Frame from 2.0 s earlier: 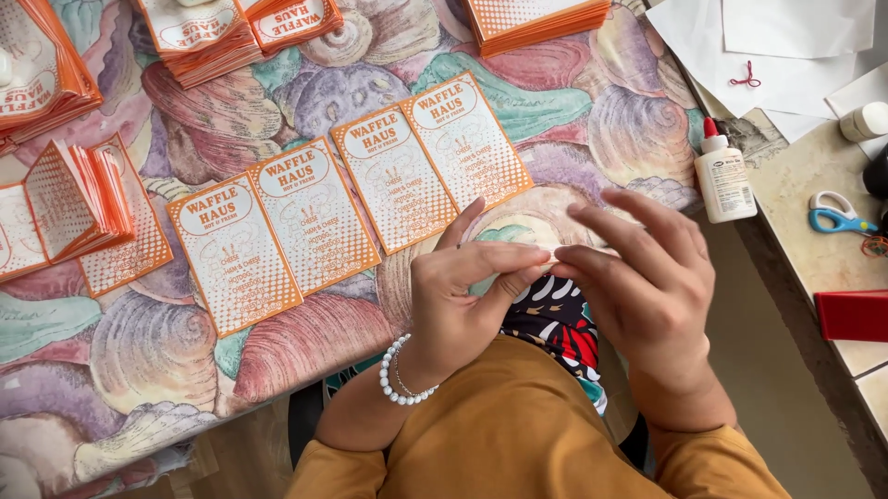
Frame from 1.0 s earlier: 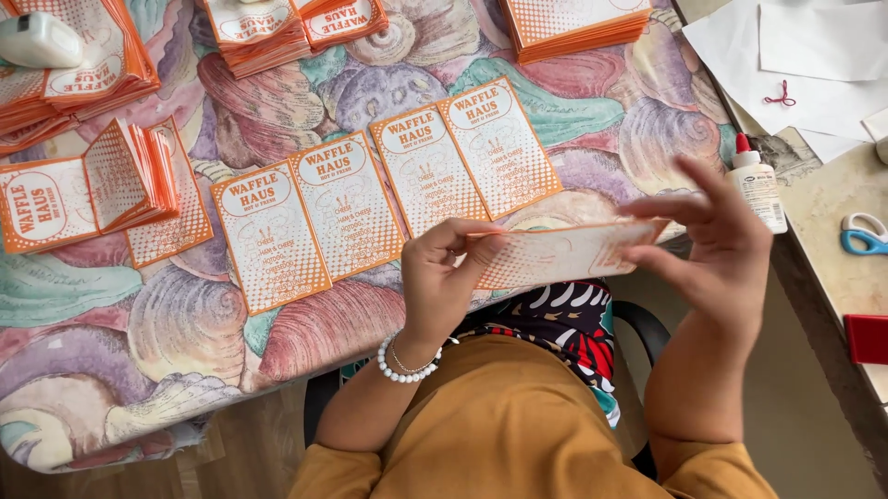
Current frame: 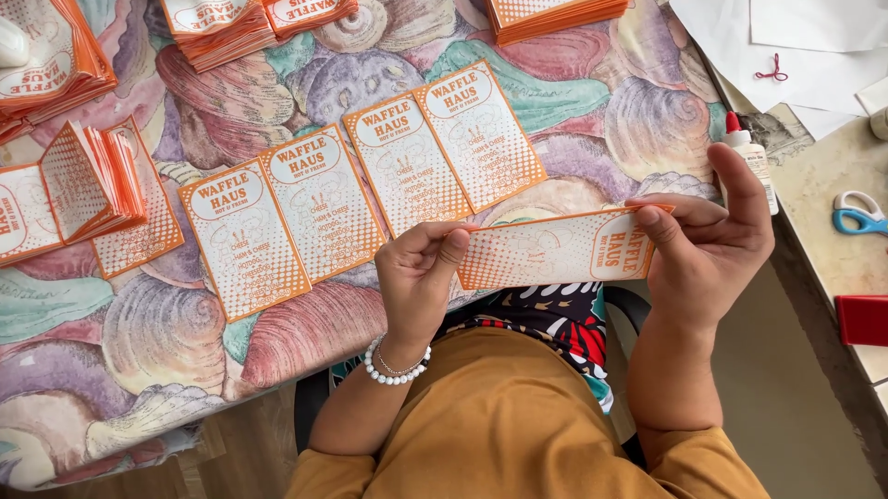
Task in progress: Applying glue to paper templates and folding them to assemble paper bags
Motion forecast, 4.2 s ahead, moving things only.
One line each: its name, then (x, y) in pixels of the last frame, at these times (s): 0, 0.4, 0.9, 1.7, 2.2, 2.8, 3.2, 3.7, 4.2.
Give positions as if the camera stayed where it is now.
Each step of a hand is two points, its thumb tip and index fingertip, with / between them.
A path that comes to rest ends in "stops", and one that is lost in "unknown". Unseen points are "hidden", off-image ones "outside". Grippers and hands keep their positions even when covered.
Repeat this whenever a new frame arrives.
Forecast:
orange and white Waffle Haus paper bag: (558, 248) (560, 246) (543, 237) (545, 237) (546, 235) (542, 236) (538, 236) (543, 227) (639, 143)
left hand: (464, 233)/(472, 228) (468, 230)/(478, 227) (506, 270)/(501, 231) (510, 283)/(502, 230) (511, 283)/(504, 231) (509, 282)/(502, 229) (512, 281)/(505, 228) (533, 287)/(505, 233) (534, 188)/(530, 182)
right hand: (643, 207)/(717, 153) (642, 204)/(711, 153) (576, 186)/(586, 156) (597, 200)/(579, 172) (596, 199)/(578, 174) (591, 199)/(579, 173) (560, 226)/(542, 187) (648, 248)/(675, 209) (680, 160)/(714, 98)

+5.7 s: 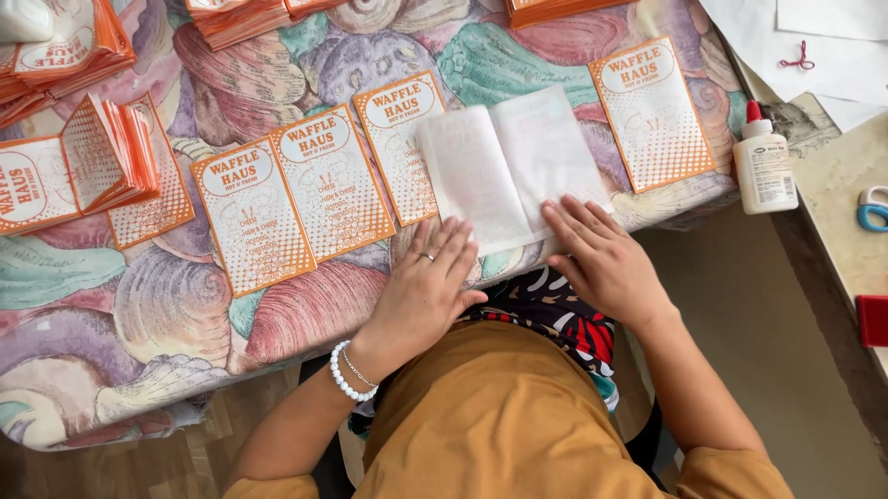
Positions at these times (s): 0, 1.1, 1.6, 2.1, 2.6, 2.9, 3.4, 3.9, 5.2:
white glue bottle with red nozzle: (764, 166) (846, 176) (618, 244) (572, 249) (586, 249) (575, 259) (589, 258) (606, 249) (657, 222)
left hand: (494, 300)/(475, 250) (501, 238)/(528, 211) (510, 237)/(526, 189) (508, 238)/(525, 191) (505, 246)/(527, 190) (494, 252)/(525, 208) (491, 259)/(527, 218) stops
right hand: (542, 258)/(540, 208) (814, 188)/(865, 190) (585, 227)/(624, 218) (518, 252)/(542, 233) (541, 237)/(563, 236) (528, 250)/(564, 240) (545, 241)/(572, 231) (562, 230)/(585, 241) (620, 206)/(657, 200)

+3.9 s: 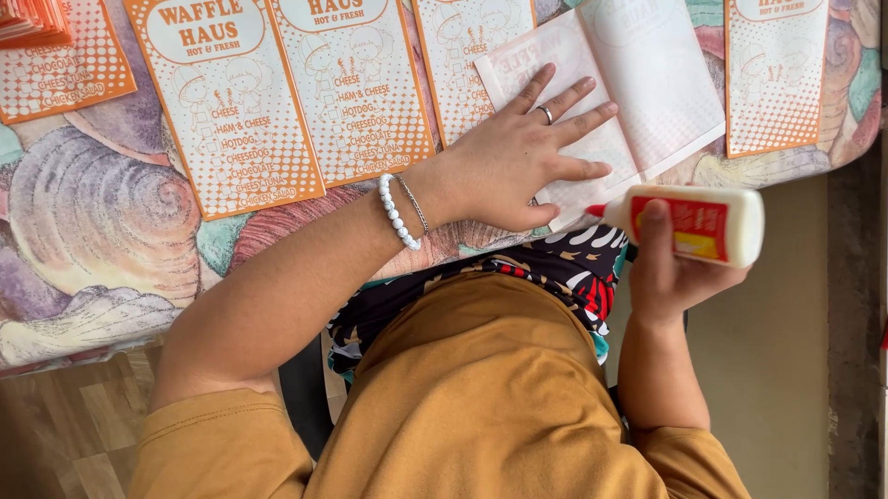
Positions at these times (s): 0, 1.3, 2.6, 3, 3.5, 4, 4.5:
orange and white Waffle Haus paper bag template: (605, 100) (604, 95) (609, 89) (598, 94) (597, 98) (583, 81) (577, 83)
white glue bottle with red nozzle: (687, 225) (751, 194) (873, 241) outside (851, 222) (680, 225) (669, 215)
left hand: (548, 214)/(607, 172) (548, 212)/(607, 172) (546, 133)/(572, 132) (566, 162)/(597, 118) (592, 181)/(628, 139) (548, 197)/(564, 171) (539, 206)/(554, 172)
right hand: (662, 199)/(683, 217) (732, 178)/(785, 181) (879, 231)/(864, 235) (868, 229)/(865, 222) (784, 200)/(803, 202) (615, 214)/(663, 197) (620, 198)/(679, 184)

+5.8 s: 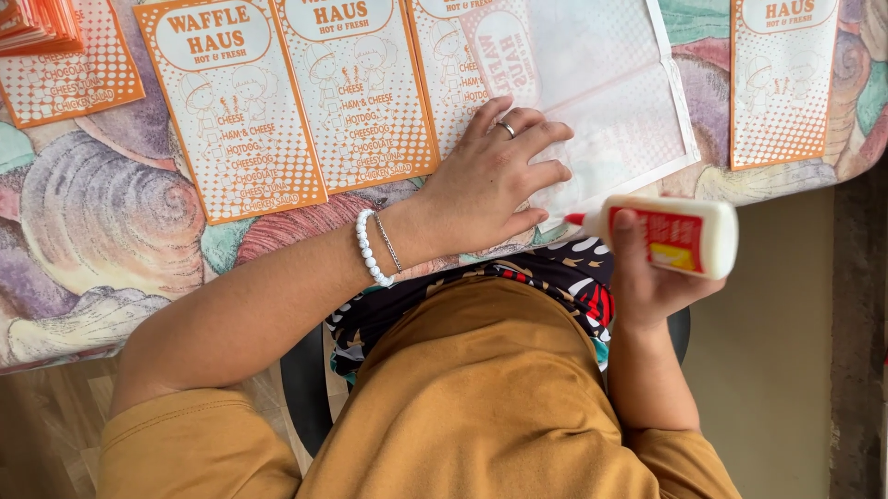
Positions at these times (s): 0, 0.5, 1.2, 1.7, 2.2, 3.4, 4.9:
orange and white Waffle Haus paper bag template: (583, 93) (581, 95) (578, 96) (582, 96) (597, 90) (616, 93) (638, 147)
white glue bottle with red nozzle: (663, 234) (671, 238) (768, 195) (792, 192) (779, 202) outside outside
left hand: (544, 218)/(562, 179) (543, 219)/(560, 180) (539, 217)/(558, 181) (540, 218)/(555, 181) (548, 215)/(572, 178) (563, 191)/(584, 167) (629, 100)/(645, 27)
right hand: (631, 210)/(679, 208) (639, 211)/(678, 218) (741, 167)/(805, 175) (764, 164)/(802, 177) (748, 173)/(791, 175) outside (777, 248)/(795, 242)

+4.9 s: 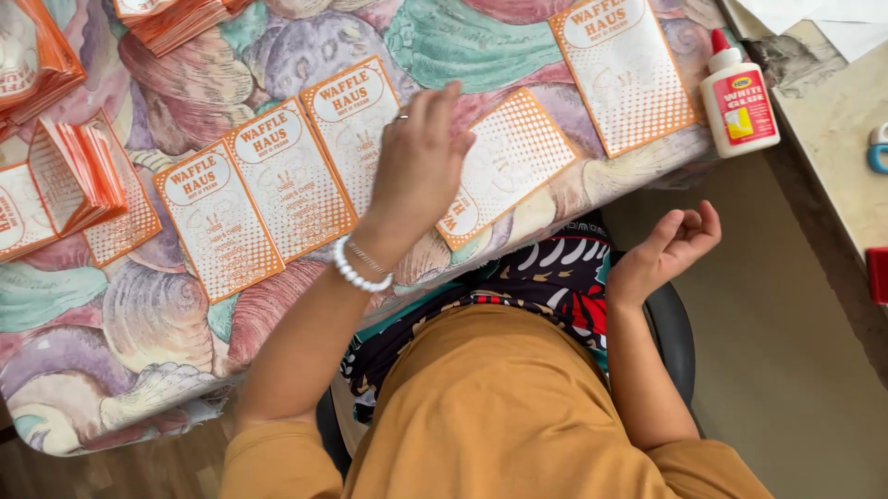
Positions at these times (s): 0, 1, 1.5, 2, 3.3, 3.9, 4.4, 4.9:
orange and white Waffle Haus paper bag template: (497, 169) (498, 225) (489, 235) (428, 244) (462, 228) (474, 233) (511, 231) (487, 223)
left hand: (471, 138)/(459, 87) (458, 198)/(449, 180) (438, 198)/(437, 193) (415, 208)/(412, 206) (372, 217)/(372, 221) (366, 218)/(377, 215) (358, 205)/(376, 203) (454, 267)/(440, 216)
right hand: (681, 217)/(701, 207) (555, 186)/(657, 108) (597, 173)/(735, 108) (447, 221)/(451, 159) (558, 191)/(619, 101) (610, 178)/(694, 117) (594, 148)/(638, 116) (536, 153)/(535, 133)

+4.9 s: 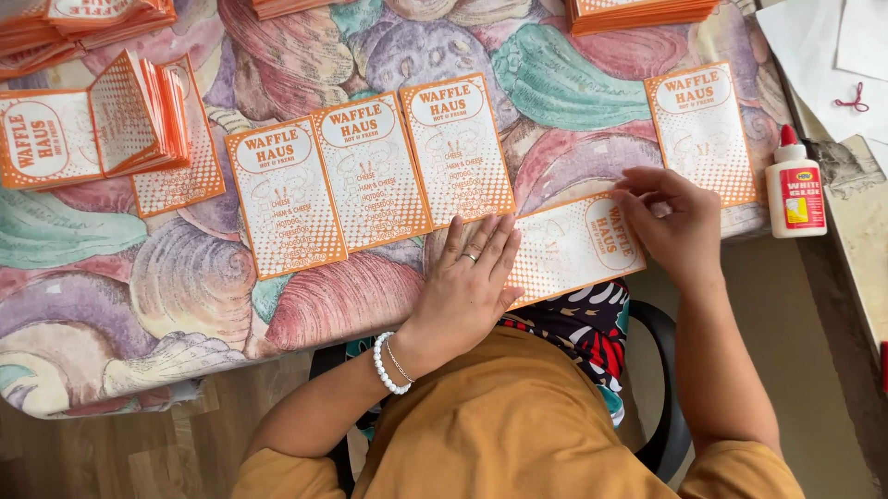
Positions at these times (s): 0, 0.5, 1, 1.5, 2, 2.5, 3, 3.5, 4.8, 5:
orange and white Waffle Haus paper bag template: (569, 249) (562, 249) (555, 246) (555, 248) (552, 248) (582, 270) (721, 143) (712, 137) stops
orange and white Waffle Haus paper bag template: (457, 151) (457, 151) (457, 151) (457, 151) (457, 151) (457, 151) (461, 151) (552, 167) (560, 186) (561, 186)
left hand: (526, 285)/(519, 233) (520, 287)/(517, 231) (516, 287)/(516, 239) (514, 283)/(516, 246) (516, 286)/(516, 248) (558, 333)/(546, 288) (504, 216)/(493, 201) (546, 200)/(553, 164) (521, 221)/(559, 217) (522, 230)/(564, 212)
right hand: (618, 194)/(624, 175) (559, 252)/(541, 210) (619, 222)/(613, 183) (612, 229)/(612, 184) (601, 222)/(586, 190) (598, 300)/(672, 257) (751, 147)/(823, 55) (651, 196)/(685, 147) (780, 248)/(804, 166) (778, 253)/(819, 168)

